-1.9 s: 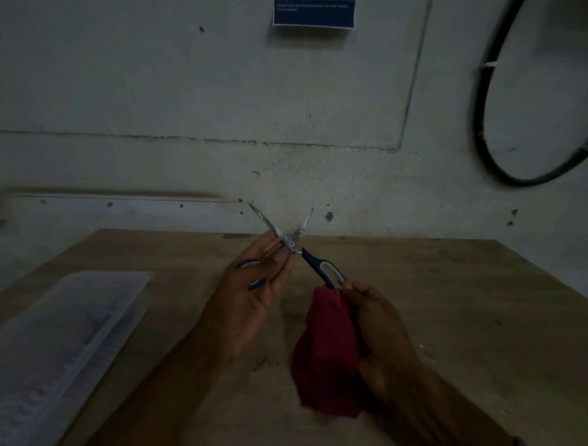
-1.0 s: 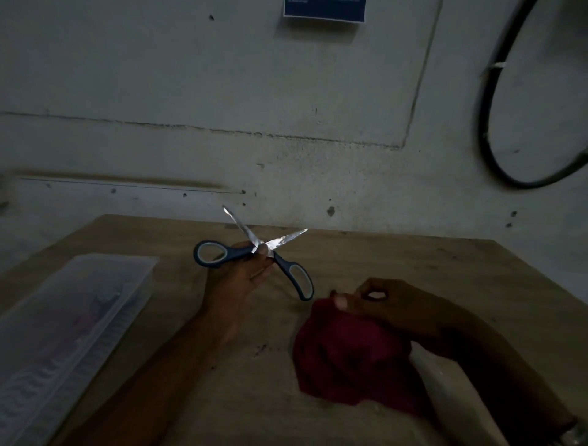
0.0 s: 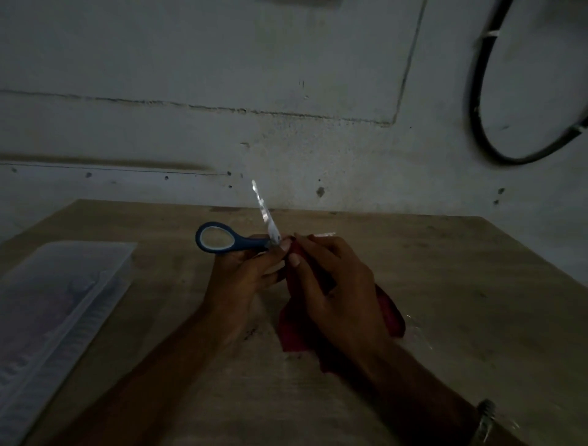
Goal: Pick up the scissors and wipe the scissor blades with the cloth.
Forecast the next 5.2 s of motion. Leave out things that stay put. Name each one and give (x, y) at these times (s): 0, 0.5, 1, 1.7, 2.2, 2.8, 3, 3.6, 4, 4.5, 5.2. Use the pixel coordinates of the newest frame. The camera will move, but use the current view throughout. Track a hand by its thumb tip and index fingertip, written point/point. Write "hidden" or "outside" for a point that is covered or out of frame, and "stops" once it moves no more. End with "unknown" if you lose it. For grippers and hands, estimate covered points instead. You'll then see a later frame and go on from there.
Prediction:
blue-handled scissors: (276, 242) (279, 251) (277, 251) (288, 258) (285, 258) (272, 250) (273, 250) (276, 251) (274, 252) (277, 250) (282, 255)
red cloth: (303, 317) (315, 315) (326, 309) (335, 312) (325, 317) (346, 294) (357, 312) (357, 318) (369, 266) (350, 297) (321, 312)
left hand: (282, 247)/(285, 239) (287, 249)/(291, 248) (276, 245)/(281, 242) (291, 252)/(294, 249) (287, 253)/(296, 250) (273, 246)/(278, 240) (274, 245)/(279, 240) (275, 246)/(281, 241) (274, 245)/(279, 241) (277, 243)/(281, 240) (290, 251)/(298, 250)
right hand: (299, 255)/(293, 233) (311, 248)/(314, 241) (337, 236)/(337, 228) (332, 241)/(334, 236) (313, 249)/(311, 242) (348, 230)/(391, 201) (364, 245)/(377, 257) (356, 293)/(353, 275) (397, 227)/(389, 229) (342, 237)/(345, 232) (309, 254)/(305, 245)

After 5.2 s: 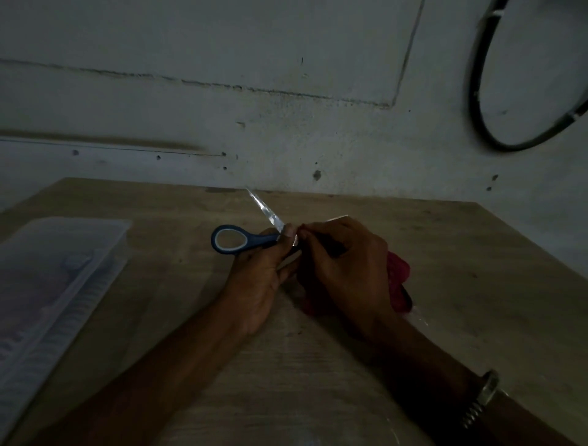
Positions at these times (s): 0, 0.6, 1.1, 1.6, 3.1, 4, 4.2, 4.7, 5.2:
red cloth: (322, 290) (388, 277) (326, 270) (330, 264) (333, 275) (333, 268) (330, 278) (318, 270) (319, 282)
left hand: (291, 230)/(299, 230) (288, 232)/(292, 229) (292, 234)/(298, 231) (293, 233)/(298, 229) (286, 230)/(290, 227) (273, 228)/(277, 224) (279, 231)/(284, 227) (285, 231)/(291, 228) (289, 231)/(297, 230)
right hand: (311, 232)/(307, 223) (303, 240)/(296, 227) (328, 223)/(326, 217) (332, 221)/(334, 220) (335, 220)/(331, 215) (347, 220)/(342, 217) (339, 220)/(332, 223) (324, 229)/(320, 207) (318, 233)/(313, 217)

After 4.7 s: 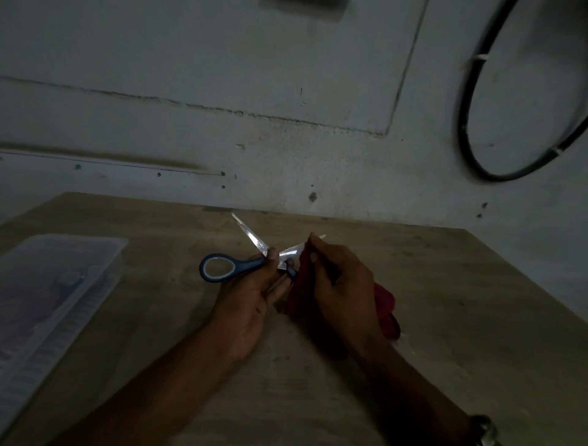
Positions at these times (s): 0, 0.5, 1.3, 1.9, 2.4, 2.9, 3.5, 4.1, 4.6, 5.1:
blue-handled scissors: (277, 261) (282, 263) (282, 262) (273, 260) (274, 262) (270, 259) (277, 260) (276, 262) (271, 258) (266, 257)
red cloth: (308, 294) (308, 307) (311, 320) (304, 319) (301, 327) (303, 324) (311, 318) (312, 304) (380, 308) (376, 309)
left hand: (277, 255)/(284, 251) (281, 255)/(289, 254) (283, 257)/(293, 258) (278, 257)/(285, 256) (278, 259)/(283, 257) (278, 257)/(282, 255) (278, 256)/(283, 255) (276, 258)/(280, 257) (272, 256)/(278, 251) (277, 256)/(282, 252)
right hand: (315, 255)/(311, 233) (309, 259)/(305, 242) (318, 272)/(312, 251) (311, 276)/(301, 250) (298, 284)/(287, 259) (291, 279)/(289, 258) (323, 278)/(313, 254) (330, 278)/(324, 245) (288, 300)/(289, 249) (278, 300)/(286, 250)

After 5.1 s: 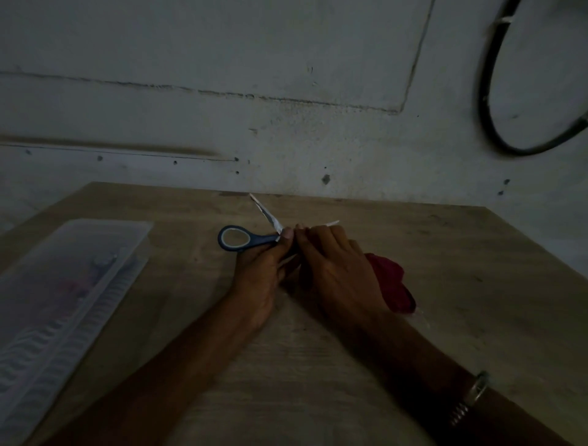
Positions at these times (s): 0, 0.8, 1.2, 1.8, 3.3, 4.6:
blue-handled scissors: (282, 236) (289, 241) (284, 238) (277, 225) (284, 237) (299, 251)
red cloth: (390, 283) (329, 276) (396, 287) (344, 262) (325, 277) (330, 296)
left hand: (292, 234)/(297, 232) (291, 238)/(293, 237) (291, 235)/(296, 232) (277, 218)/(285, 224) (301, 245)/(295, 236) (312, 265)/(303, 246)
right hand: (295, 276)/(301, 229) (347, 250)/(350, 219) (306, 273)/(311, 226) (364, 231)/(355, 222) (335, 231)/(329, 228) (321, 251)/(312, 237)

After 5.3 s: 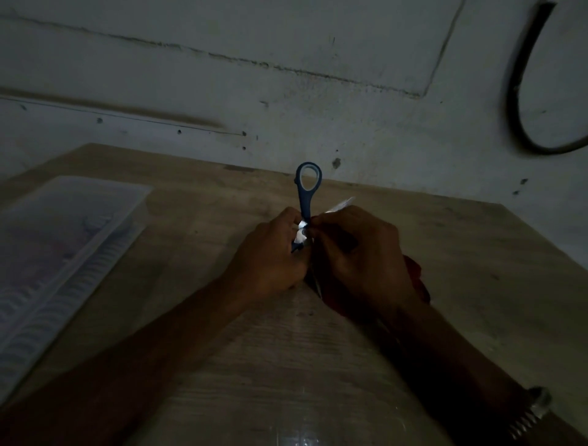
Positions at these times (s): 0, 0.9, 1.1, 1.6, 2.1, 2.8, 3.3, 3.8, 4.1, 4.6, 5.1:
blue-handled scissors: (302, 232) (308, 228) (314, 229) (311, 228) (304, 225) (313, 230) (313, 231) (318, 229) (306, 227) (313, 231) (308, 232)
red cloth: (338, 294) (339, 282) (347, 261) (338, 287) (364, 256) (345, 269) (342, 271) (381, 240) (365, 252) (345, 252) (334, 272)
left hand: (317, 245)/(311, 230) (321, 241)/(313, 227) (328, 246)/(319, 231) (322, 252)/(318, 235) (322, 236)/(309, 220) (329, 248)/(320, 232) (330, 246)/(321, 232) (339, 245)/(322, 233) (325, 240)/(312, 226) (322, 250)/(316, 233) (322, 251)/(320, 233)
right hand: (322, 229)/(316, 217) (328, 217)/(327, 211) (350, 201)/(351, 198) (326, 220)/(325, 218) (377, 199)/(377, 196) (338, 217)/(344, 210) (336, 218)/(343, 214) (391, 198)/(395, 200) (364, 209)/(362, 202) (342, 204)/(344, 203) (321, 221)/(323, 214)

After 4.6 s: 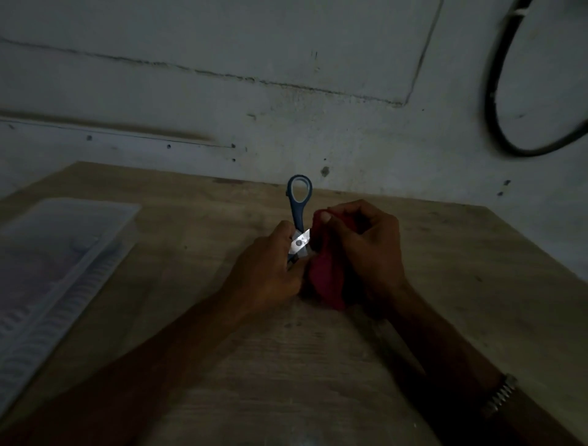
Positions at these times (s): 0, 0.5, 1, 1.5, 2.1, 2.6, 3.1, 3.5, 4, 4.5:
red cloth: (331, 262) (321, 282) (339, 263) (335, 260) (320, 294) (373, 250) (322, 292) (319, 286) (324, 274) (323, 275)
left hand: (309, 260)/(302, 245) (308, 261)/(306, 244) (314, 259)/(306, 246) (317, 261)/(307, 243) (309, 260)/(307, 241) (321, 253)/(309, 243) (314, 262)/(308, 241) (315, 260)/(308, 240) stops
right hand: (326, 216)/(328, 214) (306, 233)/(308, 225) (336, 220)/(338, 211) (336, 215)/(338, 210) (308, 237)/(308, 230) (385, 202)/(389, 196) (317, 243)/(309, 229) (326, 239)/(320, 220) (337, 234)/(330, 218) (335, 231)/(328, 215)

